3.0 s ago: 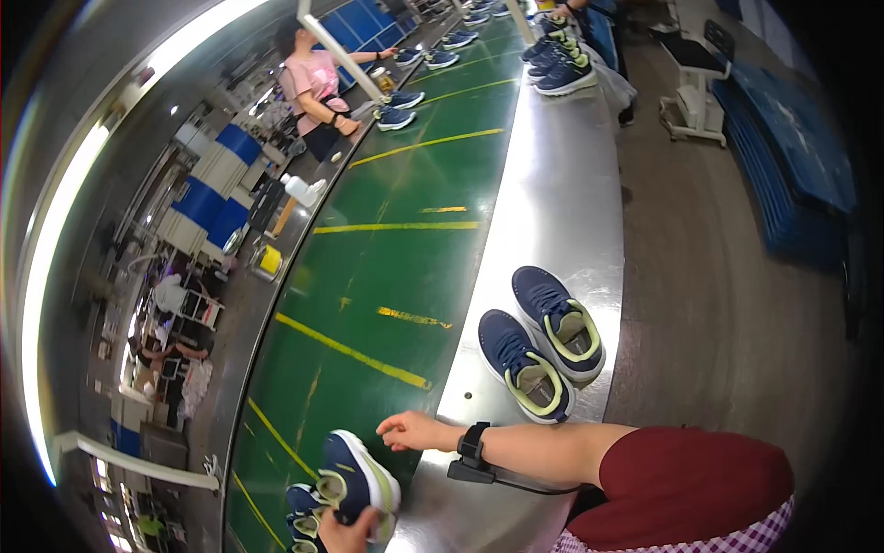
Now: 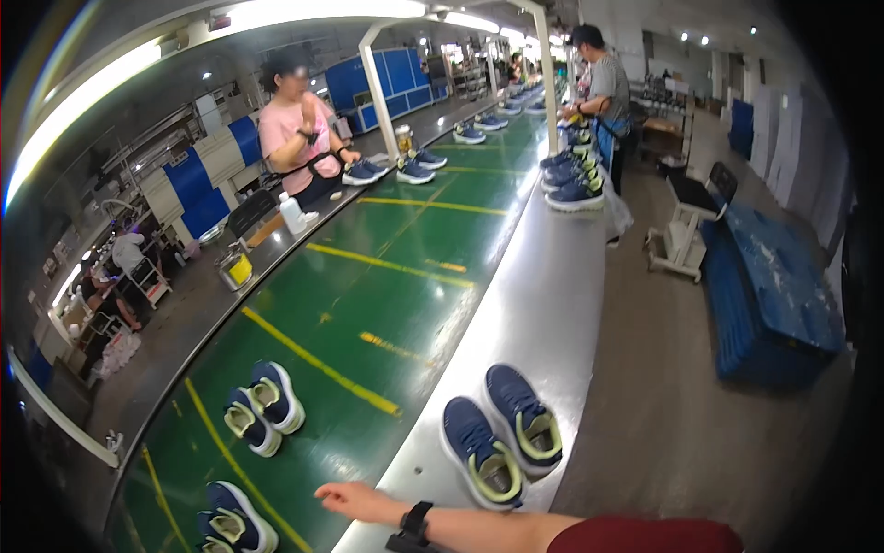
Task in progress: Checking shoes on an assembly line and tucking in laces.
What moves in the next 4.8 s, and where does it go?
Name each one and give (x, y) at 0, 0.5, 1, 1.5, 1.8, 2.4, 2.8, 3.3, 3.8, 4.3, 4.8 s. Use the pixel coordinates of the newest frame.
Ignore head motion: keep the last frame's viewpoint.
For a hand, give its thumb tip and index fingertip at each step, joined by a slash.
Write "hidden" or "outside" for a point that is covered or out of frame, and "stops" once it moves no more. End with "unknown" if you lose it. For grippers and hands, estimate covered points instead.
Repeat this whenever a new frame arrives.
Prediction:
navy sneaker with lime lining: (217, 536) (217, 536) (217, 536) (199, 534) (203, 542) (217, 531) (210, 526) (188, 533) (283, 524) (277, 535) (271, 541)
navy sneaker with lime lining: (242, 518) (242, 518) (242, 518) (230, 512) (236, 515) (259, 497) (251, 499) (252, 488) stops
right hand: (326, 501)/(320, 494) (336, 497)/(329, 491) (342, 499)/(336, 492) (340, 500)/(332, 495) (338, 502)/(331, 495) (333, 499)/(327, 492) (332, 506)/(326, 500) (317, 507)/(310, 494) (353, 494)/(294, 518) (343, 509)/(293, 524) (335, 520)/(296, 531)

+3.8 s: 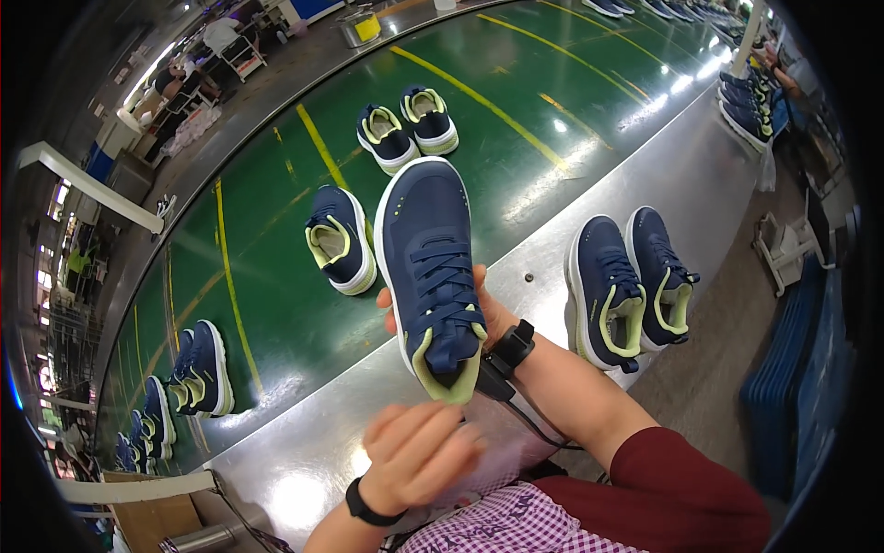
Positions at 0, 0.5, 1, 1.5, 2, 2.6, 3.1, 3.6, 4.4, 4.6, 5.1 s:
navy sneaker with lime lining: (431, 274) (416, 290) (408, 299) (387, 312) (386, 314) (382, 315) (370, 326) (373, 323) (366, 322) (363, 324) (385, 311)
left hand: (460, 422)/(466, 409) (399, 371)/(368, 332) (393, 376)/(385, 344) (367, 383)/(363, 352) (372, 382)/(355, 346) (387, 405)/(372, 371) (341, 411)/(341, 383) (344, 394)/(344, 371) (370, 391)/(370, 380) (363, 387)/(370, 366) (378, 422)/(343, 373)
right hand: (484, 265)/(382, 281) (465, 281)/(374, 290) (454, 293)/(374, 299) (416, 313)/(369, 308) (418, 293)/(367, 326) (434, 317)/(365, 325) (396, 317)/(361, 330) (394, 315)/(359, 327) (365, 334)/(355, 327) (365, 332)/(354, 325) (428, 291)/(358, 315)

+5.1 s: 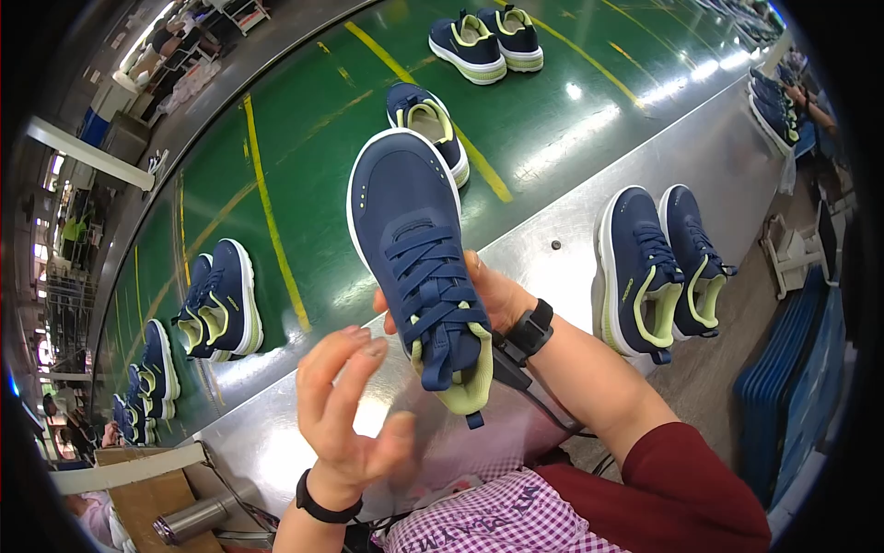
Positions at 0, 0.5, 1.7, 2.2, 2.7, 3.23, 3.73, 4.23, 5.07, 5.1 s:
navy sneaker with lime lining: (418, 270) (419, 274) (359, 408) (329, 407) (323, 408) (321, 411) (325, 416) (326, 413) (393, 138) (405, 134)
left hand: (407, 398)/(370, 342) (405, 365)/(382, 322) (355, 448)/(332, 422) (368, 440)/(338, 413) (353, 441)/(332, 426) (366, 458)/(320, 431) (382, 469)/(324, 425) (346, 449)/(344, 439) (326, 470)/(311, 453) (327, 468)/(312, 450)
right hand: (470, 250)/(380, 271) (477, 265)/(378, 276) (364, 386)/(393, 362) (392, 430)/(356, 422) (386, 431)/(349, 421) (393, 439)/(352, 436) (393, 500)/(378, 439) (407, 480)/(387, 460) (426, 189)/(430, 148) (437, 174)/(443, 134)

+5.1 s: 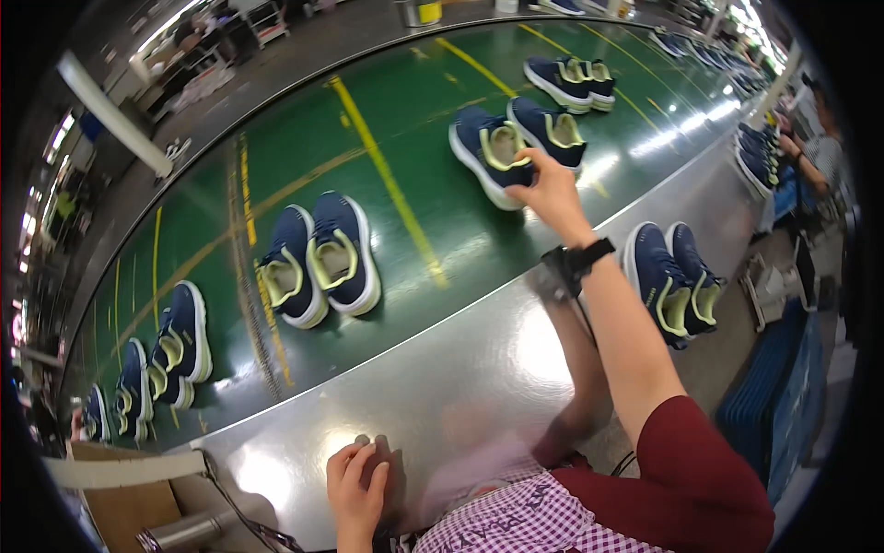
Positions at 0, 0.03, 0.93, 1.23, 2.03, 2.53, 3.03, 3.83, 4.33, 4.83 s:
navy sneaker with lime lining: (291, 267) (291, 267) (270, 273) (276, 270) (269, 372) (276, 489) stops
navy sneaker with lime lining: (344, 253) (344, 253) (340, 250) (339, 251) (335, 248) (380, 417) (387, 482) (376, 475) (384, 483) (390, 492)
left hand: (380, 470)/(366, 453) (382, 468)/(368, 448) (339, 349)/(332, 329) (332, 348)/(327, 326) (317, 431)/(293, 412) (394, 533)/(365, 522) (436, 544)/(418, 535) (433, 545)/(419, 527) (462, 548)/(432, 528) (369, 528)/(352, 512)
right hand: (500, 203)/(508, 171) (506, 193)/(514, 162) (374, 332)/(365, 314) (370, 333)/(361, 315) (356, 309)/(367, 282) (421, 485)/(423, 462) (443, 511)/(433, 498) (414, 514)/(402, 511) (436, 524)/(406, 478) (432, 519)/(405, 477)

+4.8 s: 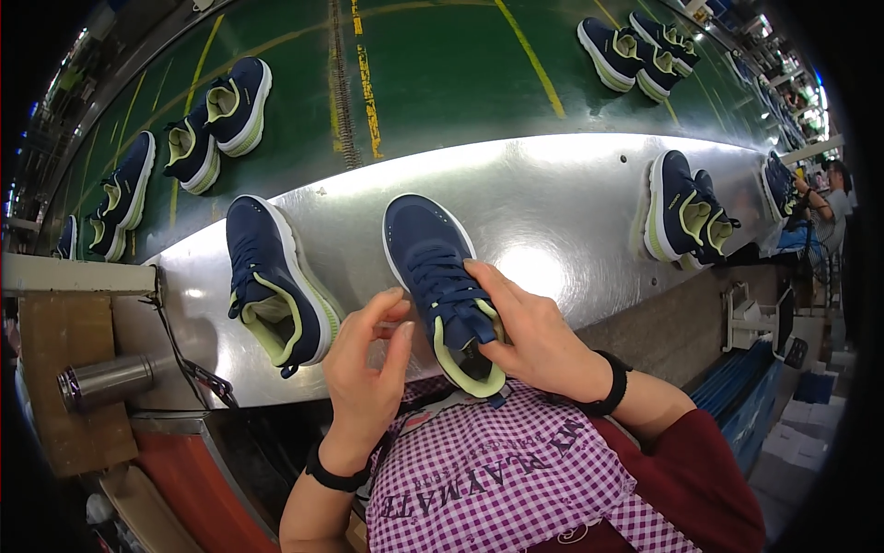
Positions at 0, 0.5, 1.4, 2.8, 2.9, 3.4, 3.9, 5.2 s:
navy sneaker with lime lining: (442, 290) (431, 290) (417, 295) (403, 305) (400, 307) (389, 308) (377, 300) (353, 313)
left hand: (409, 329)/(399, 299) (405, 313)/(409, 283) (407, 349)/(393, 297) (375, 342)/(368, 312) (370, 339)/(365, 311) (360, 347)/(358, 322) (343, 348)/(360, 325) (351, 361)/(307, 309)
right hand: (482, 333)/(475, 265) (467, 344)/(467, 266) (454, 343)/(453, 268) (449, 341)/(432, 274) (443, 341)/(429, 273) (437, 345)/(416, 272) (415, 350)/(409, 276) (401, 313)/(392, 279)

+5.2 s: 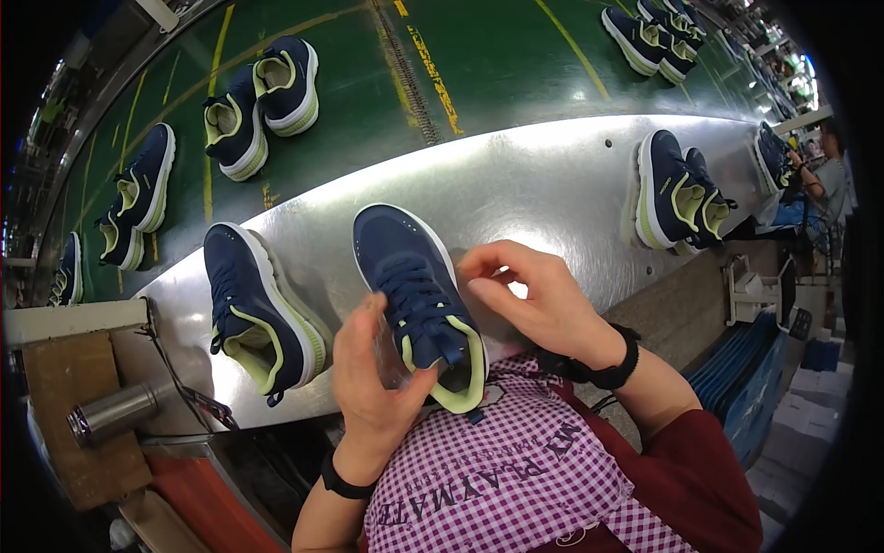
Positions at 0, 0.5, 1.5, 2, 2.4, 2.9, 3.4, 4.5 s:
navy sneaker with lime lining: (260, 310) (260, 310) (260, 310) (260, 310) (260, 310) (260, 310) (257, 305) (316, 257)
navy sneaker with lime lining: (417, 301) (404, 303) (384, 314) (374, 318) (366, 326) (366, 326) (372, 323) (358, 249)
left hand: (412, 355)/(371, 300) (413, 361)/(360, 295) (386, 379)/(364, 307) (339, 327)/(326, 299) (329, 327)/(324, 294) (314, 363)/(328, 323) (290, 387)/(248, 368) (312, 339)/(304, 314)
right hand: (473, 295)/(459, 262) (435, 301)/(437, 288) (446, 378)/(420, 291) (419, 363)/(408, 284) (413, 370)/(401, 290) (411, 365)/(398, 290) (419, 356)/(399, 288) (367, 388)/(346, 341)

